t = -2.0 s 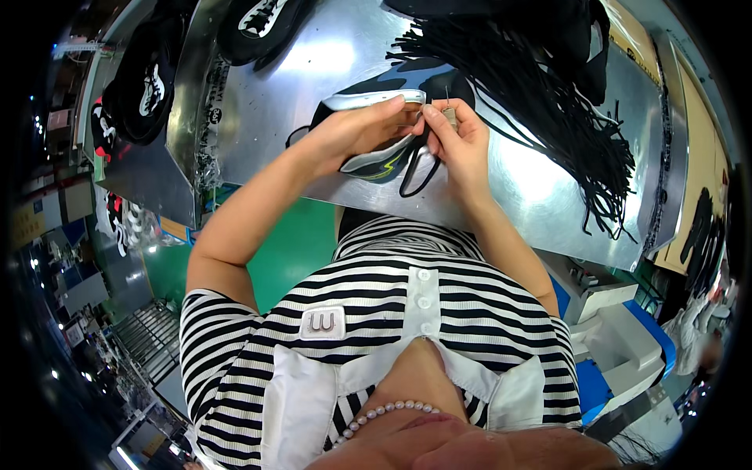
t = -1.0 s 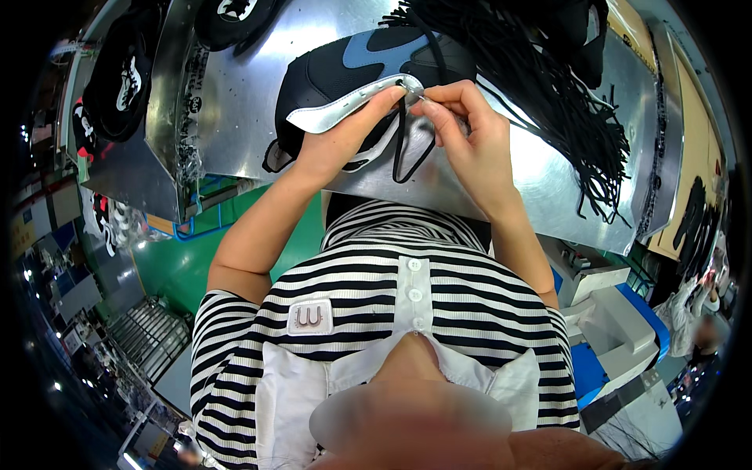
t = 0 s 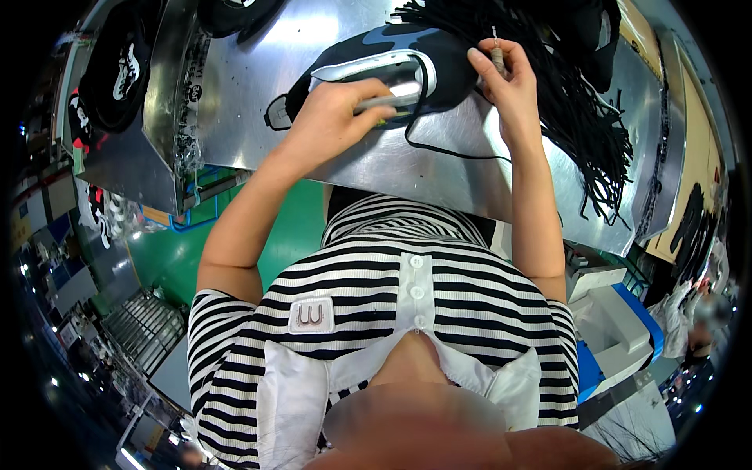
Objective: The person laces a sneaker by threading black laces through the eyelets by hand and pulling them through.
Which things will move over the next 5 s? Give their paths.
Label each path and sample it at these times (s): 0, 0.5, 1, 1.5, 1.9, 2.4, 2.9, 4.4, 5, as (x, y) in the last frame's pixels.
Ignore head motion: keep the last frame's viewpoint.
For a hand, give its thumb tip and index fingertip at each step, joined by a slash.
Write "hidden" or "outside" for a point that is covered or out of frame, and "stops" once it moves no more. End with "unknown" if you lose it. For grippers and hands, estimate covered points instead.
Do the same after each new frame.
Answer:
black sneaker upper with blue and lime markings: (382, 78) (386, 40) (396, 85) (390, 94) (397, 91) (399, 91) (403, 105) (403, 112) (414, 96)
black shoelace: (423, 143) (426, 83) (461, 134) (444, 149) (453, 144) (449, 142) (441, 102) (441, 153) (328, 58)
small lacing awl with tan handle: (497, 56) (451, 123) (516, 182) (459, 100) (466, 102) (461, 126) hidden (502, 110) (524, 106)
left hand: (388, 113)/(388, 94) (390, 60)/(388, 47) (396, 101)/(399, 83) (414, 113)/(411, 96) (426, 114)/(413, 97) (425, 113)/(414, 97) (426, 131)/(431, 112) (421, 102)/(424, 98) (243, 59)/(239, 54)
right hand: (469, 54)/(482, 48) (427, 132)/(434, 139) (490, 193)/(489, 188) (429, 94)/(440, 90) (445, 94)/(460, 81) (450, 123)/(457, 119) (437, 120)/(451, 107) (469, 102)/(485, 99) (491, 96)/(505, 93)

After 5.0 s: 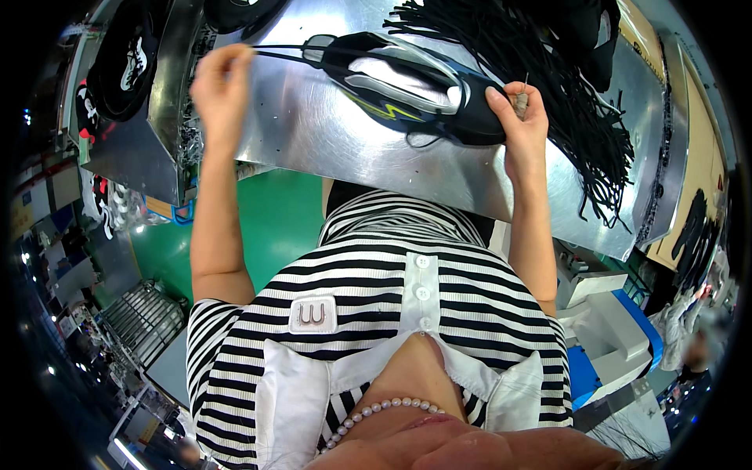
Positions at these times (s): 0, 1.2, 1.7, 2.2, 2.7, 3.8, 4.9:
black sneaker upper with blue and lime markings: (411, 92) (429, 95) (444, 98) (428, 95) (411, 113) (417, 104) (407, 97)
black shoelace: (329, 54) (456, 68) (474, 90) (462, 97) (440, 116) (446, 125) (398, 59)
small lacing awl with tan handle: (521, 102) (495, 104) (534, 104) (478, 104) (466, 101) (467, 118) hidden
left hand: (246, 53)/(243, 49) (429, 80)/(427, 72) (449, 91)/(447, 85) (458, 91)/(465, 77) (441, 73)/(424, 115) (439, 109)/(434, 117) (228, 24)/(221, 27)
right hand: (487, 92)/(503, 89) (472, 98)/(482, 98) (515, 94)/(509, 83) (453, 100)/(452, 92) (442, 96)/(452, 82) (456, 118)/(463, 114) (469, 71)/(464, 67)

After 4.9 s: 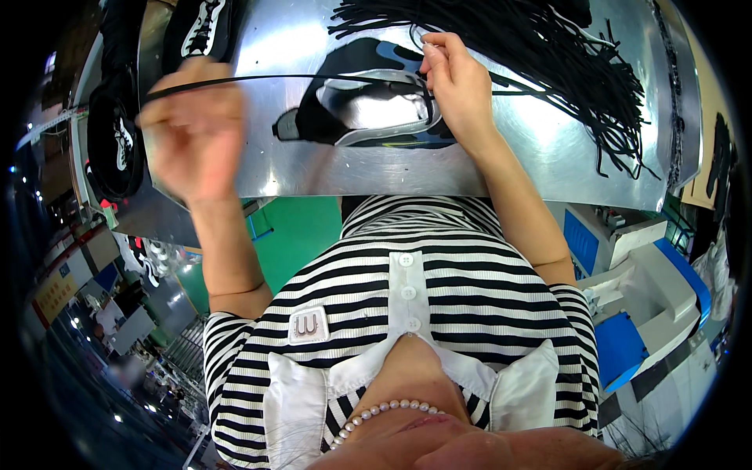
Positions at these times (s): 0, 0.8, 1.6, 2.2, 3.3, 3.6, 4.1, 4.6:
black sneaker upper with blue and lime markings: (374, 96) (379, 97) (385, 111) (381, 117) (387, 121) (387, 121) stops
black shoelace: (323, 76) (411, 88) (408, 109) (391, 135) (401, 125) (416, 114) (398, 127) (402, 129)
small lacing awl with tan handle: hidden (426, 121) (460, 117) (397, 123) (430, 115) (443, 73) (412, 92) (418, 114)
left hand: (150, 125)/(152, 124) (387, 115)/(380, 96) (395, 138)/(390, 128) (384, 152)/(383, 144) (388, 158)/(392, 151) (399, 153)/(393, 122) (385, 117)/(367, 87) (385, 119)/(371, 85)
right hand: (427, 49)/(424, 46) (422, 128)/(425, 112) (434, 135)/(435, 115) (387, 130)/(383, 120) (414, 119)/(411, 112) (419, 81)/(417, 80) (390, 101)/(391, 87) (409, 119)/(415, 108)

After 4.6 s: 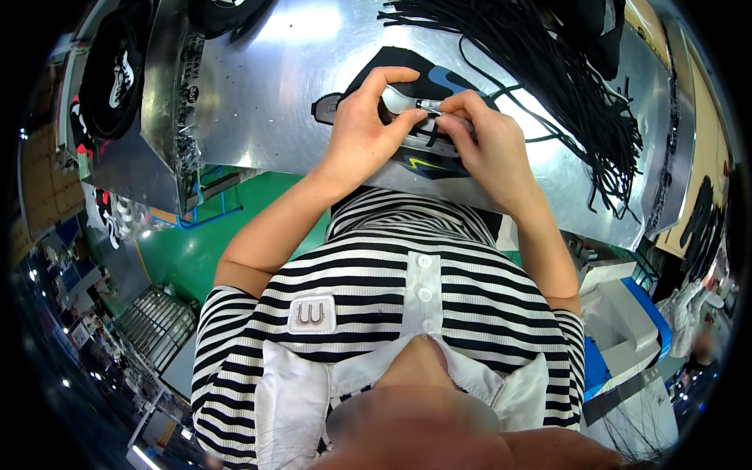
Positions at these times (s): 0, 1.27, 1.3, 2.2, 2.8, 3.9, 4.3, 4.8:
black sneaker upper with blue and lime markings: (411, 115) (424, 107) (424, 107) (432, 109) (433, 105) (439, 107) (432, 104) (431, 101)
black shoelace: (429, 129) (435, 117) (435, 117) (450, 112) (447, 104) (453, 106) (446, 110) (470, 107)
small lacing awl with tan handle: (451, 119) (471, 115) (471, 115) (494, 103) (493, 115) (486, 111) (485, 102) (500, 119)
left hand: (416, 116)/(410, 79) (420, 100)/(422, 68) (420, 101)/(422, 69) (426, 109)/(426, 65) (421, 91)/(425, 59) (443, 86)/(441, 57) (422, 90)/(433, 64) (445, 132)/(458, 104)
right hand: (442, 121)/(449, 113) (459, 114)/(466, 109) (459, 114)/(466, 109) (480, 101)/(481, 92) (468, 109)/(476, 94) (463, 113)/(462, 101) (459, 98)/(459, 98) (482, 124)/(489, 97)

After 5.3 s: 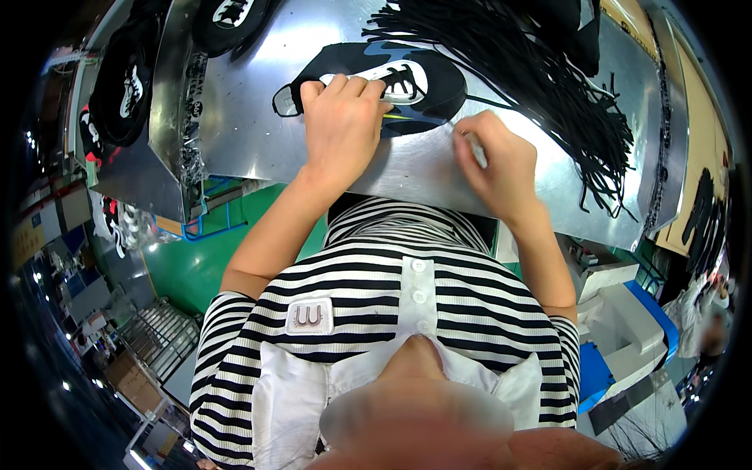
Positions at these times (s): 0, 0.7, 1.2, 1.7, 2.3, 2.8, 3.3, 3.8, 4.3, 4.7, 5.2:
black sneaker upper with blue and lime markings: (378, 89) (381, 61) (380, 82) (384, 82) (387, 81) (397, 96) (405, 95) (422, 102) (405, 95) (400, 109) (413, 107)
black shoelace: (402, 80) (406, 76) (411, 85) (412, 86) (418, 81) (424, 103) (423, 103) (430, 110) (411, 108) (423, 117) (446, 107)
small lacing awl with tan handle: (476, 148) (444, 98) (458, 104) (453, 90) (436, 122) (432, 131) (416, 128) (422, 118) (430, 106) (450, 105) hidden
left hand: (384, 105)/(379, 92) (388, 95)/(386, 79) (391, 101)/(389, 88) (403, 112)/(391, 93) (401, 109)/(390, 94) (403, 123)/(396, 110) (399, 119)/(395, 105) (419, 140)/(420, 130) (400, 129)/(405, 126) (411, 129)/(415, 126) (418, 128)/(418, 124)
right hand: (459, 148)/(457, 136) (407, 100)/(412, 89) (429, 105)/(425, 99) (429, 81)/(436, 74) (427, 123)/(434, 117) (427, 131)/(439, 125) (426, 131)/(437, 125) (426, 129)/(436, 129) (431, 112)/(430, 98) (430, 116)/(432, 101) (573, 38)/(574, 19)

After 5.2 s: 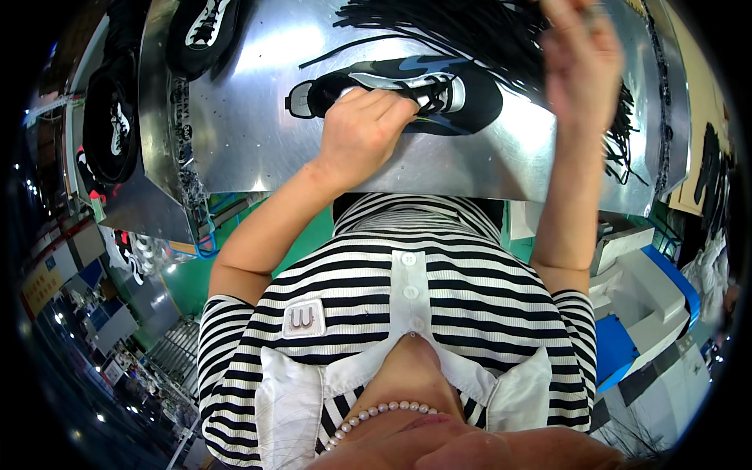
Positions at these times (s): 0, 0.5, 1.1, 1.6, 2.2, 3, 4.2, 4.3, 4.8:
black sneaker upper with blue and lime markings: (399, 96) (406, 109) (401, 100) (400, 97) (400, 97) (397, 93) (407, 103) (407, 104) (409, 84)
black shoelace: (432, 92) (438, 104) (421, 101) (426, 107) (424, 111) (412, 87) stops
small lacing awl with tan handle: hidden hidden (456, 73) (443, 76) (435, 83) hidden (437, 97) (444, 102) (443, 140)
left hand: (408, 117)/(407, 113) (412, 126)/(406, 121) (411, 75)/(398, 70) (414, 92)/(403, 76) (408, 98)/(414, 79) (393, 84)/(377, 47) (403, 79)/(411, 67) (404, 67)/(408, 60) (406, 48)/(401, 37)
right hand: (555, 0)/outside (664, 45)/(660, 23) (431, 79)/(428, 73) (433, 81)/(432, 68) (434, 95)/(438, 72) (438, 74)/(440, 63) (427, 94)/(417, 78) (427, 100)/(416, 84) (414, 140)/(408, 125)

